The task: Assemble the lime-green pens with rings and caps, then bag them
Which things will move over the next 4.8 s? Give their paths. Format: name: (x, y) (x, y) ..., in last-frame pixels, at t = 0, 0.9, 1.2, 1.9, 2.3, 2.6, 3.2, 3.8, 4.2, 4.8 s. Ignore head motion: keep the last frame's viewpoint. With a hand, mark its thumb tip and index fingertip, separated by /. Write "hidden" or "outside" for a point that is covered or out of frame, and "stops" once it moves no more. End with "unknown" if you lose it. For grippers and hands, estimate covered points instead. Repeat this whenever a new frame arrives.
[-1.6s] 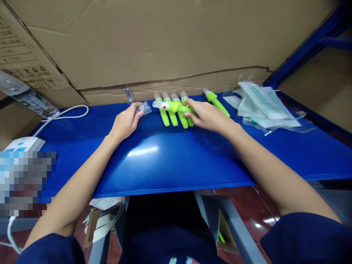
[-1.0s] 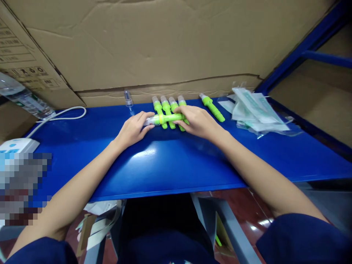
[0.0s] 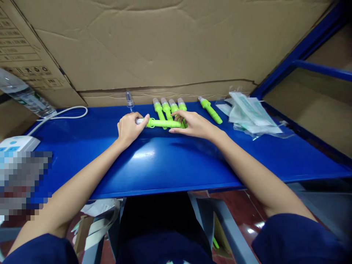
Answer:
lime-green pen: (161, 123) (164, 117) (161, 115) (161, 122) (163, 123) (163, 122) (210, 97) (194, 112) stops
lime-green pen: (210, 110) (210, 110) (210, 110) (210, 110) (210, 110) (210, 110) (210, 110) (210, 110) (218, 106) (221, 105)
clear plastic pen cap: (140, 121) (144, 119) (140, 119) (140, 123) (142, 124) (144, 122) (192, 97) (186, 102) stops
left hand: (149, 116)/(143, 121) (155, 122)/(144, 118) (149, 118)/(139, 122) (148, 116)/(140, 127) (148, 117)/(139, 126) (152, 118)/(143, 119) (148, 115)/(143, 107) (146, 116)/(142, 112) (136, 110)/(132, 102) (136, 103)/(134, 98)
right hand: (171, 131)/(171, 118) (180, 105)/(185, 123) (173, 117)/(174, 112) (174, 115)/(186, 126) (173, 117)/(186, 125) (171, 115)/(174, 130) (215, 95)/(218, 100) (195, 118)/(199, 122) (208, 107)/(210, 111) (209, 108)/(213, 109)

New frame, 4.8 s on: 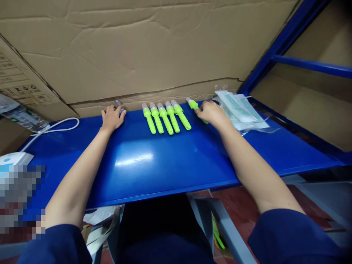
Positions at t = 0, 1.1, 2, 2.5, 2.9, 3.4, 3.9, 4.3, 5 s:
lime-green pen: (197, 109) (193, 109) (145, 125) (142, 129) (137, 122) (137, 126) (137, 124) (137, 124) (135, 129)
clear plastic pen cap: (118, 106) (122, 115) (138, 125) (137, 128) (125, 124) (128, 125) stops
left hand: (125, 111)/(124, 106) (128, 117)/(121, 113) (138, 129)/(138, 122) (149, 136)/(140, 121) (137, 127)/(129, 122) (140, 129)/(131, 122) (138, 126)/(129, 126) (139, 130)/(127, 126) (136, 124)/(127, 128)
right hand: (196, 110)/(200, 110) (195, 109)/(196, 114) (158, 128)/(157, 121) (154, 132)/(154, 123) (158, 126)/(157, 115) (163, 115)/(168, 132) (161, 121)/(162, 117) (161, 121)/(159, 117) (157, 119)/(168, 131)

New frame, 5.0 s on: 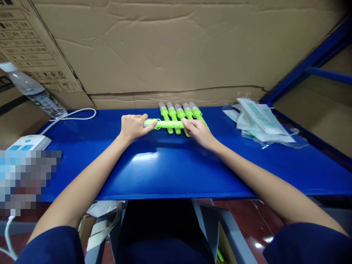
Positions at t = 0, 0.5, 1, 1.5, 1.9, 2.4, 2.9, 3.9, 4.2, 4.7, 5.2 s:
lime-green pen: (200, 117) (200, 117) (200, 117) (200, 117) (200, 117) (200, 117) (194, 115) (188, 116) (186, 118) stops
lime-green pen: (166, 125) (164, 125) (165, 127) (168, 122) (159, 128) (150, 124) (152, 118) (146, 119) stops
lime-green pen: (166, 117) (166, 117) (166, 117) (166, 117) (166, 117) (166, 117) (162, 118) (153, 119) stops
lime-green pen: (174, 117) (174, 117) (174, 117) (174, 117) (174, 117) (174, 117) (170, 119) (161, 120) stops
lime-green pen: (182, 117) (182, 117) (182, 117) (182, 117) (182, 117) (182, 117) (179, 120) (168, 123) stops
lime-green pen: (190, 116) (190, 116) (190, 116) (190, 116) (190, 116) (190, 116) (188, 120) (177, 118) stops
clear plastic pen cap: (192, 105) (192, 105) (192, 105) (192, 105) (192, 105) (192, 105) (189, 105) (181, 105) (177, 106) stops
clear plastic pen cap: (147, 123) (145, 126) (148, 121) (150, 116) (151, 117) (152, 110) (151, 106) (142, 107) stops
clear bag with paper insert: (255, 114) (255, 114) (255, 114) (255, 114) (255, 114) (255, 114) (255, 114) (255, 114) (255, 114) (252, 115) (248, 111)
left hand: (155, 121)/(144, 124) (154, 116)/(144, 129) (150, 117)/(143, 125) (145, 114)/(143, 112) (149, 121)/(152, 116) (156, 130)/(156, 116) (162, 133)/(161, 117) (155, 137)/(157, 126) (154, 134)/(157, 123) (151, 129)/(154, 117) (151, 128)/(156, 118)
right hand: (181, 118)/(188, 132) (179, 122)/(180, 122) (176, 129)/(175, 126) (176, 128)/(177, 120) (164, 141)/(163, 133) (176, 127)/(172, 118) (183, 120)/(184, 110) (176, 127)/(175, 114) (204, 105)/(204, 96) (234, 115)/(253, 104) (238, 117)/(249, 108)

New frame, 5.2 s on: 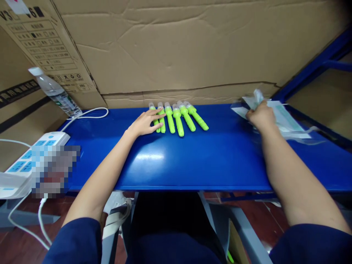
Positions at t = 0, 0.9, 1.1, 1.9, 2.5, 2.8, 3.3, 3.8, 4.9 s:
lime-green pen: (196, 116) (196, 116) (196, 116) (196, 116) (196, 116) (196, 116) (196, 116) (196, 113) (200, 105)
clear plastic pen cap: (186, 104) (186, 104) (186, 104) (186, 104) (186, 104) (186, 104) (186, 104) (187, 105) (190, 95)
clear bag with paper insert: (261, 106) (212, 98) (191, 114) (175, 117) (171, 116) (164, 117) (158, 118) (148, 120) (143, 120)
left hand: (162, 124)/(166, 115) (166, 116)/(167, 110) (159, 103)/(169, 113) (163, 126)/(162, 119) (154, 117)/(157, 113) (175, 123)/(173, 100) (170, 124)/(172, 109) (165, 123)/(163, 106) (163, 125)/(166, 113)
right hand: (249, 113)/(261, 104) (208, 109)/(195, 98) (188, 125)/(171, 123) (196, 116)/(191, 102) (192, 116)/(196, 103) (188, 118)/(190, 112) (191, 114)/(189, 113) (200, 120)/(195, 113) (202, 112)/(201, 114)

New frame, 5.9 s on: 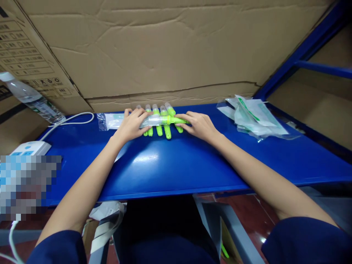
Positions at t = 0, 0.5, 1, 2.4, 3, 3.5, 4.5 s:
lime-green pen: (168, 120) (166, 124) (161, 122) (150, 131) (147, 137) stops
clear bag with paper insert: (129, 121) (134, 126) (135, 125) (142, 131) (142, 135) (142, 135) (139, 134)
left hand: (149, 126)/(151, 114) (154, 130)/(157, 117) (150, 128)/(152, 117) (162, 137)/(163, 123) (160, 132)/(161, 127) (164, 139)/(162, 129) (164, 140)/(163, 130)
right hand: (176, 124)/(175, 116) (173, 129)/(175, 119) (176, 124)/(172, 118) (176, 121)/(173, 124) (171, 135)/(178, 137) (165, 139)/(172, 143) (166, 126)/(167, 135)

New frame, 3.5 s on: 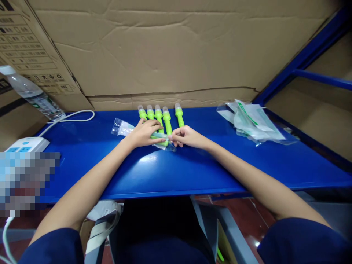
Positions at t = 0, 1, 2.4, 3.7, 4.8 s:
lime-green pen: (149, 136) (148, 135) (149, 134) (151, 131) (136, 135)
clear bag with paper insert: (144, 135) (140, 134) (142, 133) (146, 131) (135, 133)
left hand: (165, 139)/(163, 129) (165, 141)/(165, 131) (167, 130)/(164, 129) (165, 126)/(162, 130) (143, 127)/(131, 124)
right hand: (167, 139)/(173, 144) (168, 127)/(168, 135) (164, 134)/(169, 142) (161, 143)/(172, 146) (173, 128)/(171, 141)

